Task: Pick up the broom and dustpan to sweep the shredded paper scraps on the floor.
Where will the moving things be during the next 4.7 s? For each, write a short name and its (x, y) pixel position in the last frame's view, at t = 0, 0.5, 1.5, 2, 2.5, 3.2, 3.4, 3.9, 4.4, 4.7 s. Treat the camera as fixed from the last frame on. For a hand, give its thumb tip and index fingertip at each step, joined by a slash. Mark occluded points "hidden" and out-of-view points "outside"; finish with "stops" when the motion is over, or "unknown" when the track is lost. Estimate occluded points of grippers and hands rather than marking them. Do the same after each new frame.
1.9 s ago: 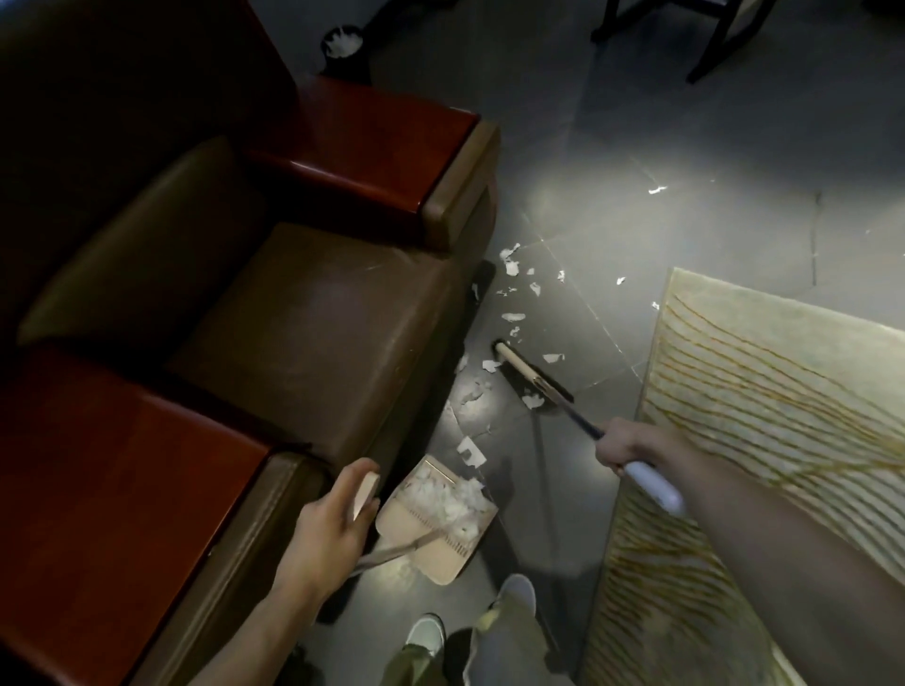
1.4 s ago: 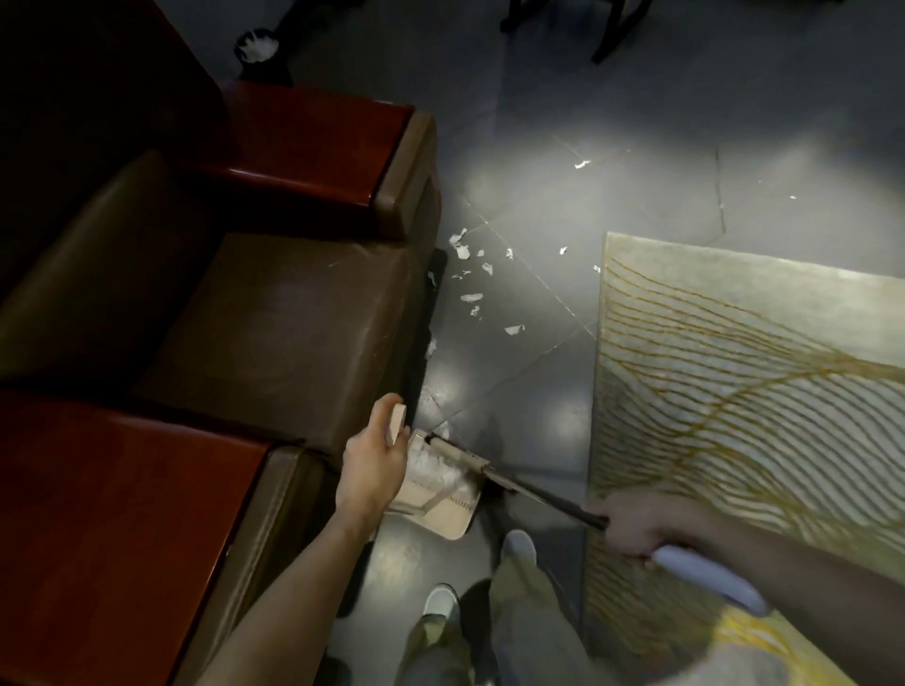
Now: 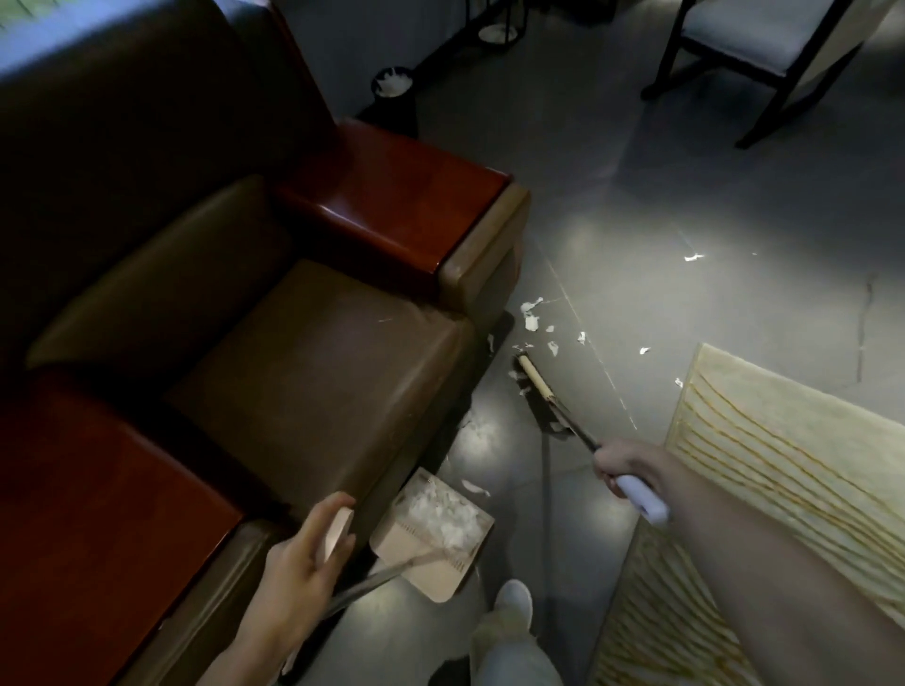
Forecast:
long-handled broom with white grip: (578, 431) (491, 598) outside outside outside outside outside outside outside (763, 511)
beige long-handled dustpan: (430, 539) outside outside outside outside outside outside outside (507, 604) (564, 458)
pile of white paper scraps: (443, 518) (331, 665) outside outside outside outside outside outside (517, 591) (569, 447)
left hand: (355, 527)/(358, 504) (266, 632)/(271, 608) (245, 656)/(262, 619) (250, 670)/(270, 618) outside outside outside outside (468, 541)/(465, 499) (524, 407)/(522, 374)
right hand: (613, 478)/(604, 487) (521, 663)/(520, 622) outside outside outside outside outside outside outside (804, 554)/(787, 543)

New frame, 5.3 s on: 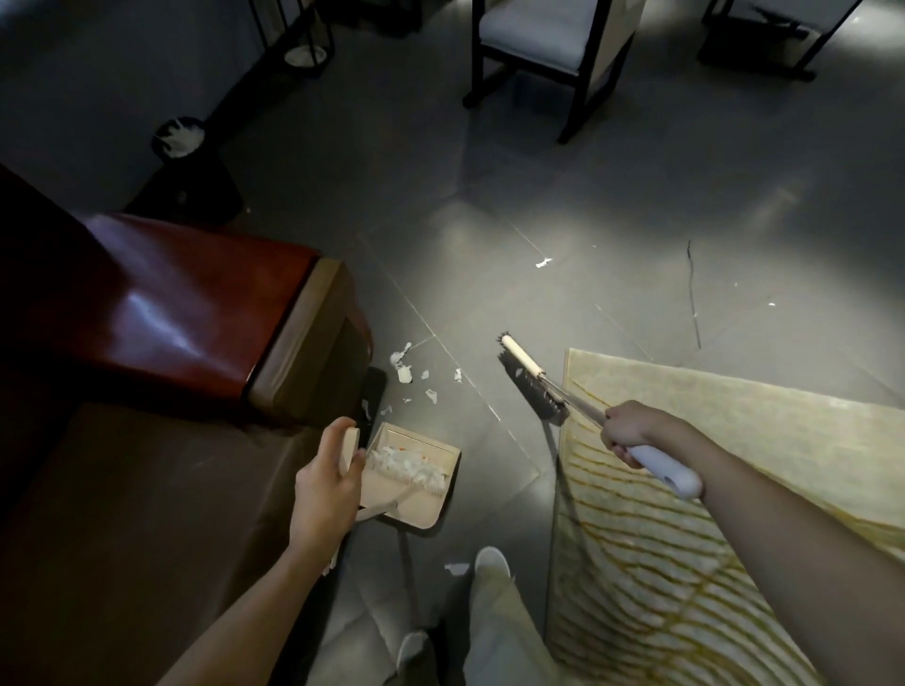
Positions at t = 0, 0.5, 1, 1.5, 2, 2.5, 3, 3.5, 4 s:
long-handled broom with white grip: (584, 409) (564, 409) (546, 438) (612, 283) (632, 187) (617, 170) (581, 215) (550, 302) (546, 345)
beige long-handled dustpan: (407, 478) (442, 435) (443, 452) (535, 322) (565, 228) (568, 208) (599, 259) (608, 371) (613, 451)
pile of white paper scraps: (410, 468) (445, 425) (446, 443) (539, 312) (568, 220) (566, 201) (594, 252) (600, 362) (602, 441)
left hand: (359, 449)/(355, 422) (416, 391)/(412, 367) (414, 397)/(409, 370) (497, 260)/(483, 237) (528, 190)/(516, 176) (530, 193)/(515, 180) (558, 254)/(530, 241) (569, 391)/(551, 380) (565, 505)/(540, 497)
right hand: (617, 446)/(607, 447) (595, 460)/(579, 449) (585, 474)/(560, 457) (644, 305)/(623, 309) (660, 194)/(642, 206) (643, 176)/(639, 180) (605, 220)/(609, 222) (575, 311)/(584, 311) (583, 334)/(572, 344)

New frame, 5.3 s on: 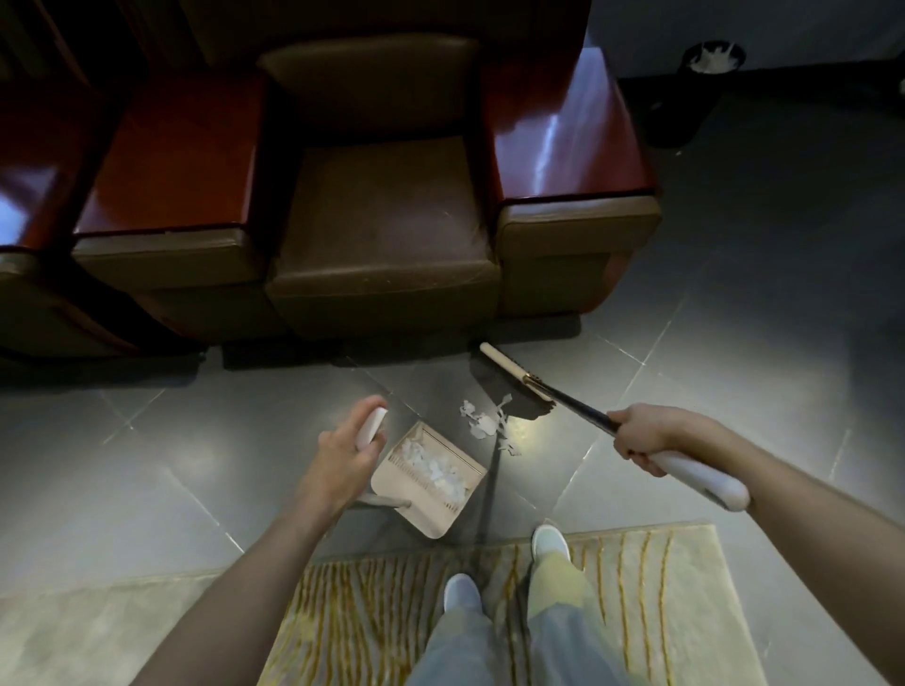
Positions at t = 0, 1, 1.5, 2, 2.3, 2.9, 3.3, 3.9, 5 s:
long-handled broom with white grip: (585, 412) (565, 492) (828, 501) outside outside outside outside outside hidden
beige long-handled dustpan: (427, 481) (441, 494) (631, 455) outside outside outside outside outside hidden
pile of white paper scraps: (437, 470) (448, 481) (643, 445) outside outside outside outside outside hidden
left hand: (386, 429)/(387, 401) (410, 444)/(418, 415) (589, 422)/(600, 398) outside outside outside outside outside unknown
right hand: (632, 446)/(607, 438) (612, 531)/(585, 508) outside/(845, 505) outside outside outside outside outside unknown

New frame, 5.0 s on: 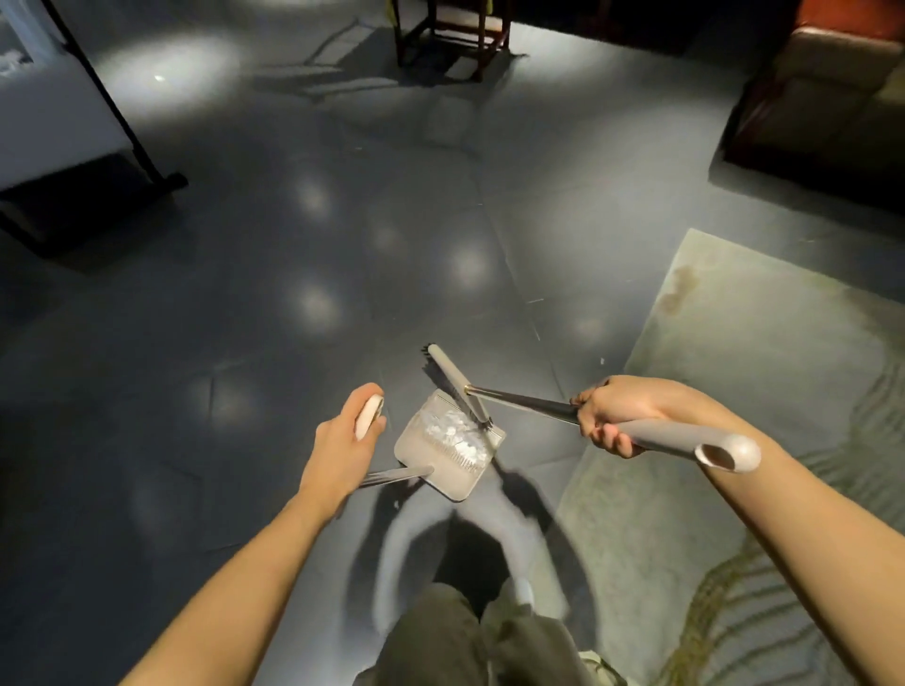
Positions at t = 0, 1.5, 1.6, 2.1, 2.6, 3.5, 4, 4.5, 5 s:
long-handled broom with white grip: (542, 407) (637, 337) (631, 339) (590, 368) (527, 464) (412, 621) (422, 581) (447, 538) (506, 680)
beige long-handled dustpan: (447, 448) (585, 303) (574, 314) (522, 374) (449, 548) outside outside outside outside
pile of white paper scraps: (457, 436) (592, 297) (579, 307) (524, 362) (445, 528) (315, 666) outside outside outside
left hand: (379, 417)/(383, 396) (574, 248)/(584, 237) (562, 262)/(572, 250) (488, 336)/(494, 319) (379, 512)/(376, 494) (249, 644)/(250, 642) outside/(218, 684) outside outside
right hand: (590, 434)/(572, 422) (673, 358)/(648, 361) (668, 361)/(645, 366) (638, 391)/(622, 402) (578, 464)/(561, 454) (458, 642)/(455, 644) (477, 584)/(472, 588) (499, 548)/(495, 557) outside

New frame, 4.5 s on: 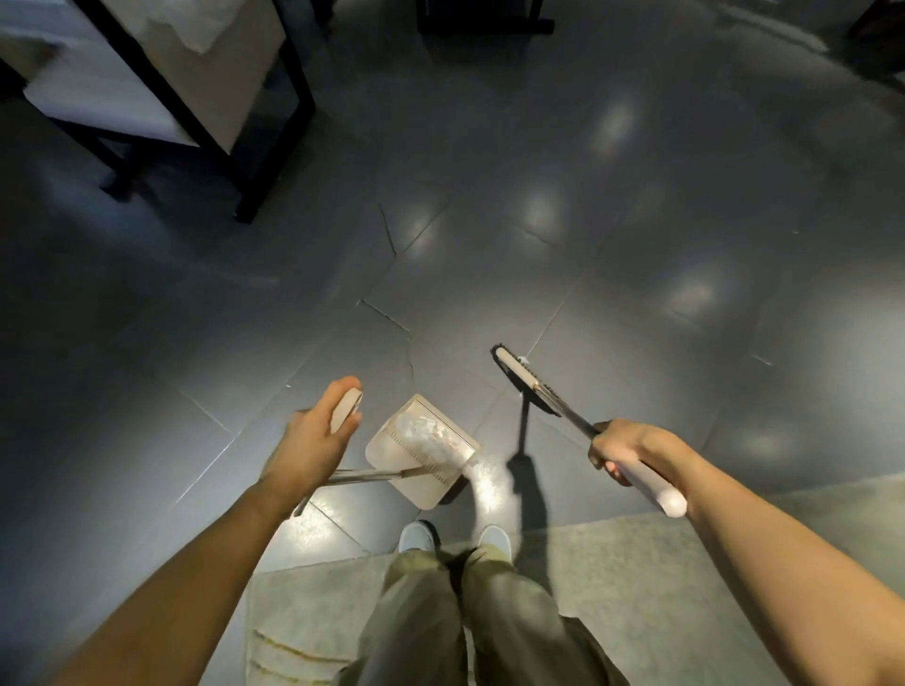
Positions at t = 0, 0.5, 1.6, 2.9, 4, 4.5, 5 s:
long-handled broom with white grip: (574, 417) (531, 537) (447, 625) (115, 458) (41, 394) outside outside
beige long-handled dustpan: (421, 453) (378, 564) (356, 603) outside outside outside outside
pile of white paper scraps: (431, 440) (379, 568) (359, 612) outside outside outside outside
left hand: (359, 408)/(355, 380) (330, 516)/(329, 479) (333, 502)/(330, 467) outside outside outside outside
right hand: (608, 461)/(598, 463) (563, 586)/(545, 564) outside/(471, 664) (144, 484)/(154, 481) (76, 402)/(79, 410) outside outside

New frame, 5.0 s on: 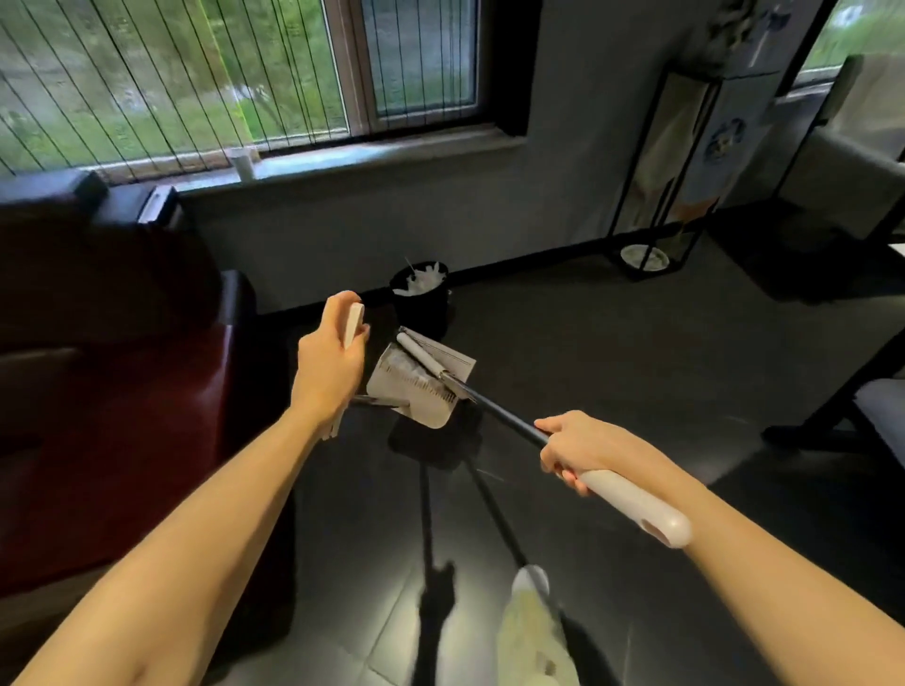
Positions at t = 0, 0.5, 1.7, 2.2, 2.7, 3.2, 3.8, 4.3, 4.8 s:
long-handled broom with white grip: (512, 420) (495, 255) (523, 184) (536, 192) (521, 229) (530, 222) (536, 232) (526, 224) (521, 234)
beige long-handled dustpan: (419, 380) (420, 243) (436, 169) (439, 171) (441, 169) (449, 169) (455, 187) (427, 150) (429, 180)
pile of white paper scraps: (420, 375) (414, 255) (448, 188) (453, 193) (465, 196) stops
left hand: (361, 328)/(360, 299) (364, 200)/(356, 187) (477, 227)/(449, 243) (490, 236)/(464, 242) (475, 270)/(450, 267) (476, 269)/(451, 263) (494, 285)/(470, 285) (482, 250)/(454, 250) (447, 194)/(436, 228)
right hand: (549, 465)/(527, 427) (523, 273)/(508, 256) (544, 194)/(534, 186) (554, 214)/(543, 197) (550, 265)/(543, 246) (552, 255)/(547, 239) (560, 269)/(555, 254) (547, 258)/(541, 241) (542, 266)/(538, 251)

